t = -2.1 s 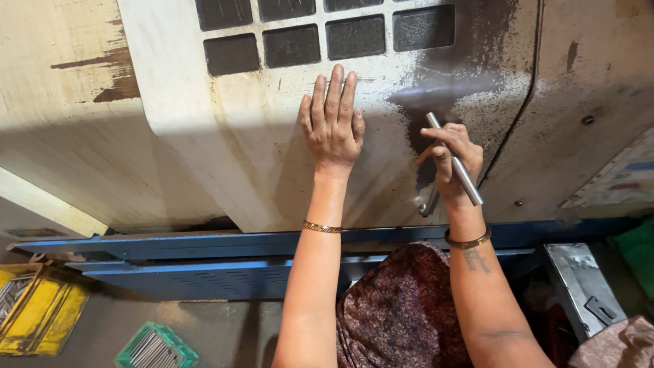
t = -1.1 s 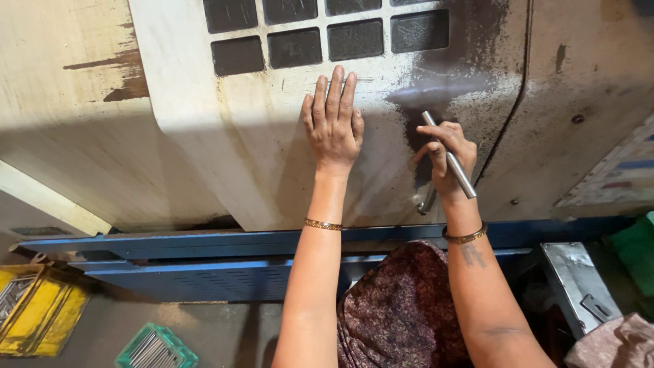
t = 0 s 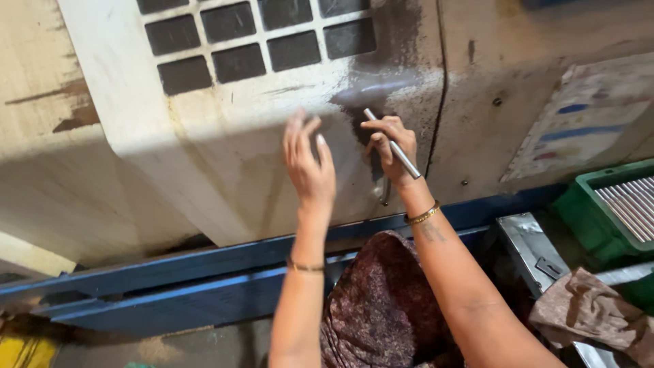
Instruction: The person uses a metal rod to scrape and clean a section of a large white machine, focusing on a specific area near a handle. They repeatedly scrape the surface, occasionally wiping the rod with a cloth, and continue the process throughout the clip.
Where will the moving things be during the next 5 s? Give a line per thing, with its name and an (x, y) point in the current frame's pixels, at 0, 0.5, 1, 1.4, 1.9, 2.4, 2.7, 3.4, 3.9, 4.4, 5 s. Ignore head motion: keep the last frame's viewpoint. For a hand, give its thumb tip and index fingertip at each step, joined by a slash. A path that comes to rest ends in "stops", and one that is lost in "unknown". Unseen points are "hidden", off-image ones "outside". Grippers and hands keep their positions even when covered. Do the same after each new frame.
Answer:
steel rod: (392, 143) (393, 142) (388, 143) (387, 144) (388, 143) (389, 144) (389, 144) (390, 143) (387, 198) (378, 242) (368, 243)
left hand: (323, 138)/(317, 117) (397, 190)/(401, 179) (395, 189)/(389, 174) (397, 186)/(396, 174) (397, 185)/(397, 181) (397, 188)/(397, 181) (397, 189)/(394, 186) (396, 190)/(394, 185) (354, 228)/(351, 207) (338, 270)/(348, 263) (330, 273)/(336, 264)
right hand: (372, 131)/(363, 122) (375, 132)/(365, 122) (369, 133)/(362, 124) (367, 133)/(360, 125) (367, 131)/(360, 124) (368, 131)/(362, 123) (367, 131)/(362, 123) (371, 133)/(361, 121) (386, 190)/(347, 198) (393, 212)/(358, 226) (410, 209)/(396, 222)

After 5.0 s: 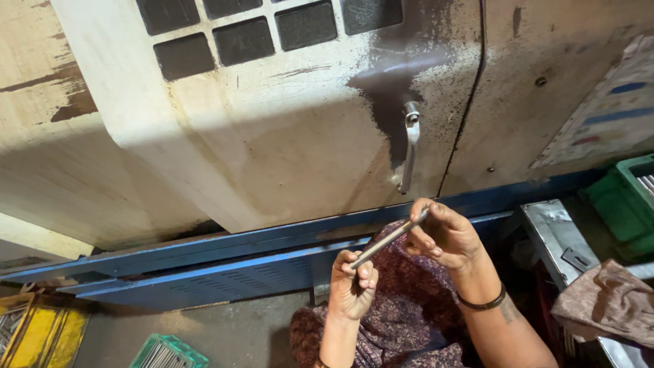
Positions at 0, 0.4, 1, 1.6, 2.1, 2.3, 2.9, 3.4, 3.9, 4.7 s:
steel rod: (388, 239) (400, 245) (527, 313) (556, 305) (584, 298) (483, 264) (446, 263) (480, 232) (546, 209) (578, 91)
left hand: (347, 269)/(353, 260) (355, 277)/(360, 274) (347, 352)/(368, 359) (412, 344)/(418, 342) (413, 308)/(422, 303) (403, 305)/(412, 281) (405, 313)/(411, 310) (388, 226)/(391, 205) (422, 152)/(422, 141) (423, 147)/(421, 144)
right hand: (436, 204)/(420, 219) (449, 208)/(432, 224) (560, 361)/outside outside (638, 305)/(607, 327) (517, 260)/(478, 285) (456, 257)/(427, 274) (506, 224)/(465, 236) (576, 194)/(546, 202) (584, 80)/(558, 62)

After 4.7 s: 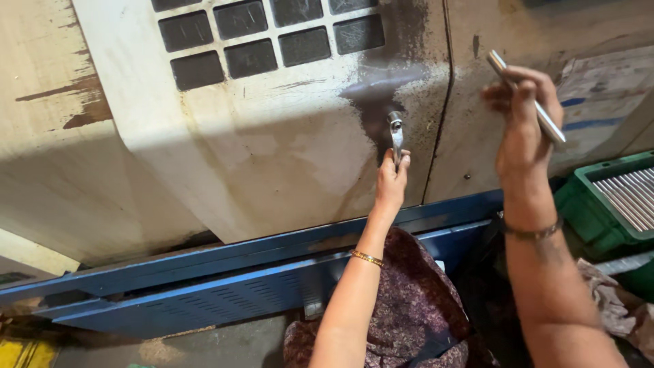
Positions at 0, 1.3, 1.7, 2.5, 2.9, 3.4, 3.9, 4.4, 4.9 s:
steel rod: (526, 97) (478, 35) (491, 34) (488, 47) (512, 38) (554, 29) (607, 16) outside (557, 43)
white sliding machine door with window grid: (292, 98) (292, 98) (289, 96) (290, 97) (286, 96) (286, 97) (279, 99) (269, 99) (263, 98)
left hand: (407, 156)/(405, 154) (396, 153)/(401, 119) (395, 153)/(400, 120) (395, 156)/(401, 122) (392, 154)/(399, 120) (388, 153)/(395, 120) (377, 154)/(383, 122) (366, 156)/(373, 125) (362, 160)/(365, 127)
right hand: (529, 88)/(509, 76) (464, 33)/(467, 18) (477, 36)/(477, 22) (475, 37)/(474, 23) (502, 37)/(500, 22) (539, 22)/(539, 9) (596, 15)/(591, 3) outside outside/(523, 31)

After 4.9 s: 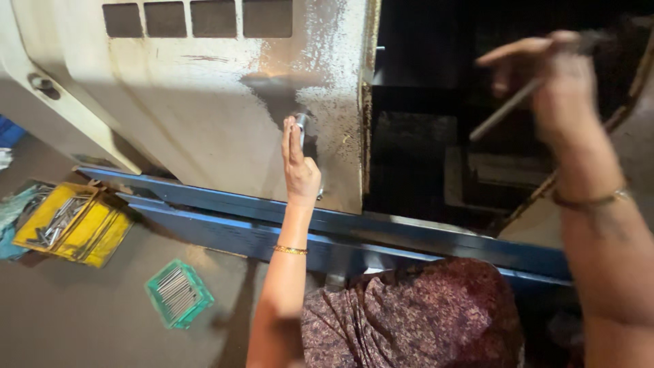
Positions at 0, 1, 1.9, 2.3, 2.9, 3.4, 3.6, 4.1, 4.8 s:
steel rod: (526, 92) (404, 78) hidden hidden hidden hidden hidden hidden hidden
steel rod: hidden (398, 58) hidden hidden hidden hidden hidden (489, 59) hidden
white sliding machine door with window grid: (199, 67) (186, 82) (185, 84) (190, 83) (188, 84) (191, 80) (196, 79) (201, 71) (200, 72)
left hand: (300, 156)/(294, 125) (295, 169)/(288, 141) (296, 171)/(289, 143) (297, 170)/(291, 141) (299, 171)/(292, 142) (299, 167)/(294, 139) (299, 162)/(295, 135) (301, 160)/(288, 130) (305, 162)/(299, 140)
right hand: (559, 41)/(498, 64) (428, 52)/(413, 46) (386, 38)/(389, 55) (364, 51)/(382, 41) (392, 42)/(376, 50) (368, 46)/(381, 41) (363, 53)/(381, 44) (468, 67)/(487, 36) outside

